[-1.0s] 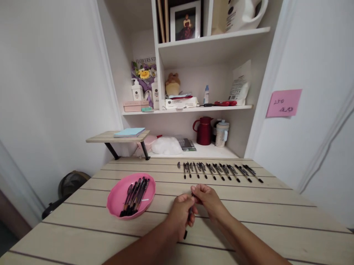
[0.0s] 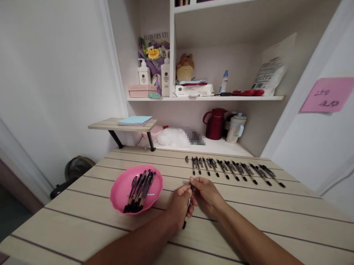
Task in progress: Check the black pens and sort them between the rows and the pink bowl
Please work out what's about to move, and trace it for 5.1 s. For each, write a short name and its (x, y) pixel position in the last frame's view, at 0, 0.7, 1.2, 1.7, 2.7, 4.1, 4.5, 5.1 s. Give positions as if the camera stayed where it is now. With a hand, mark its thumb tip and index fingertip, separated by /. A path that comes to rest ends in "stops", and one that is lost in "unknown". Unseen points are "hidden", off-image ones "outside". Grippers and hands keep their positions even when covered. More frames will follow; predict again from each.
black pen: (188, 206) (187, 203) (187, 203) (188, 202) (187, 198) hidden (184, 162) (184, 162)
right hand: (191, 177)/(188, 185) (193, 169)/(193, 170) (192, 163)/(192, 165) (189, 166)/(187, 167) (209, 191)/(206, 195) (221, 205)/(215, 205) (221, 205)/(214, 204) (219, 207)/(214, 205)

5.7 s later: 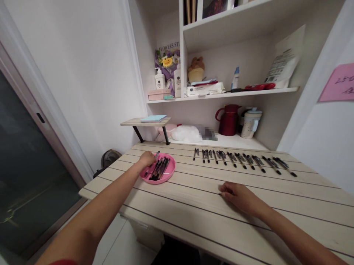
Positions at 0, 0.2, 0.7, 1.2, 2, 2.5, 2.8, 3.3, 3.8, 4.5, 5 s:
black pen: (153, 163) (184, 174) (229, 189) (225, 186) (231, 195) stops
clear and black pen cap: hidden (192, 159) (240, 174) (235, 166) (309, 184) (309, 183) (310, 183) (311, 183) (312, 177) stops
left hand: (162, 160)/(160, 161) (192, 169)/(188, 167) (242, 182)/(236, 188) (234, 178)/(233, 183) (243, 187)/(244, 194) (244, 189)/(246, 196) (243, 189)/(245, 196) (244, 189)/(247, 196) (244, 188)/(245, 196) (241, 182)/(242, 191) (240, 182)/(242, 191)
right hand: (224, 194)/(224, 197) (215, 174)/(213, 179) (235, 165)/(234, 168) (231, 164)/(231, 173) (315, 189)/(314, 192) (312, 187)/(315, 192) (315, 188)/(317, 193) (319, 188)/(322, 191) (242, 175)/(244, 184) (243, 175)/(240, 181) (244, 176)/(240, 183)

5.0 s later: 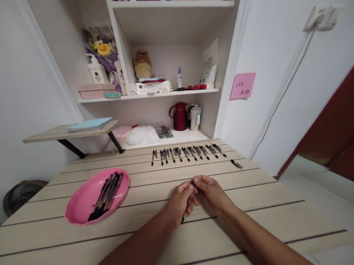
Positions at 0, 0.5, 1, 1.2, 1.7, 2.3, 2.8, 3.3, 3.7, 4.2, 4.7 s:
black pen: (188, 202) (187, 203) (188, 202) (188, 201) (188, 201) (188, 201) (190, 196) (215, 175) (242, 174) stops
left hand: (193, 184)/(196, 191) (192, 183)/(195, 191) (193, 184)/(196, 192) (193, 184)/(196, 192) (194, 185)/(196, 193) (194, 185)/(197, 193) (189, 181)/(191, 181) (185, 179)/(191, 178) (189, 182)/(195, 183) stops
right hand: (195, 178)/(193, 185) (195, 177)/(190, 180) (205, 165)/(203, 163) (221, 165)/(224, 166) (248, 172)/(248, 172) (244, 169)/(245, 170) (220, 185)/(224, 193) (222, 186)/(222, 190) (247, 180)/(248, 182) (247, 177)/(249, 180) (246, 178)/(249, 178)

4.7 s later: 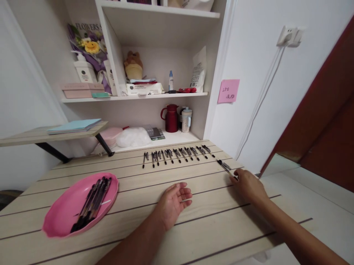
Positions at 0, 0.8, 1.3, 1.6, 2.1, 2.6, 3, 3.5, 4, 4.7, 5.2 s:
black pen: hidden hidden (77, 212) (114, 195) (177, 195) (179, 199) (180, 203) stops
clear and black pen cap: hidden hidden hidden (120, 177) (179, 175) (183, 172) (209, 154) (214, 162) stops
left hand: (180, 185)/(185, 185) (102, 187)/(102, 191) (85, 209)/(84, 211) (114, 195)/(117, 191) (181, 184)/(177, 191) (184, 187)/(184, 188) (185, 191)/(186, 188) (188, 191)/(189, 190) (187, 190)/(188, 190) (187, 190)/(185, 193) (183, 187)/(187, 193)
right hand: (232, 178)/(235, 178) (197, 217)/(201, 221) (195, 220)/(200, 224) (187, 213)/(192, 222) (175, 175)/(179, 184) (182, 169)/(181, 173) (207, 159)/(205, 159) (217, 166)/(217, 168) (203, 167)/(203, 174) (186, 175)/(184, 185) (187, 176)/(184, 184)

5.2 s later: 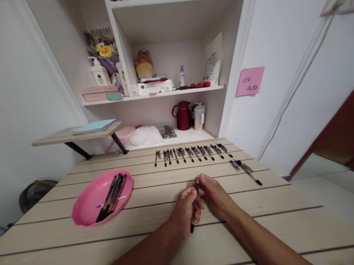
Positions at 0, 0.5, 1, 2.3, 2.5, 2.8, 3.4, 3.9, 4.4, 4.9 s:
black pen: (195, 206) (194, 206) (194, 207) (196, 207) (196, 207) (196, 207) (196, 206) (196, 207) (202, 203) (233, 172)
left hand: (196, 188)/(202, 195) (197, 189)/(201, 195) (197, 188)/(201, 196) (200, 192)/(204, 196) (199, 192)/(204, 196) (200, 192)/(205, 196) (200, 192)/(205, 197) (199, 192)/(204, 196) (197, 189)/(197, 188) (194, 187)/(199, 186)
right hand: (201, 177)/(198, 185) (201, 178)/(196, 181) (200, 179)/(196, 181) (246, 174)/(246, 175) (245, 173)/(245, 175) (242, 171)/(243, 173) (262, 172)/(265, 176) (258, 176)/(264, 183) (212, 215)/(222, 225) (239, 182)/(241, 187)

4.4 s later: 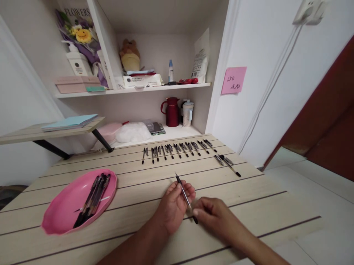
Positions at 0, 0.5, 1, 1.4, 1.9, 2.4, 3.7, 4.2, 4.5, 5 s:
black pen: (186, 198) (217, 166) (222, 169) stops
black pen: hidden hidden hidden hidden hidden hidden (91, 196) (138, 188) (179, 197) (187, 202)
clear and black pen cap: hidden hidden hidden hidden hidden hidden hidden (144, 171) (183, 175) (192, 173)
left hand: (182, 185)/(183, 184) (180, 183)/(185, 182) (182, 184)/(186, 184) (182, 185)/(187, 184) (186, 188)/(190, 188) (186, 189)/(189, 188) (91, 198)/(92, 202) (144, 182)/(144, 183) (186, 188)/(179, 189) (191, 191)/(192, 193)
right hand: (196, 209)/(204, 218) (222, 176)/(224, 180) (225, 174)/(229, 176) (226, 174)/(230, 176) (222, 177)/(224, 176) (228, 175)/(232, 176) (170, 192)/(172, 193) (171, 183)/(173, 193) (178, 174)/(179, 180) (193, 161)/(190, 168)

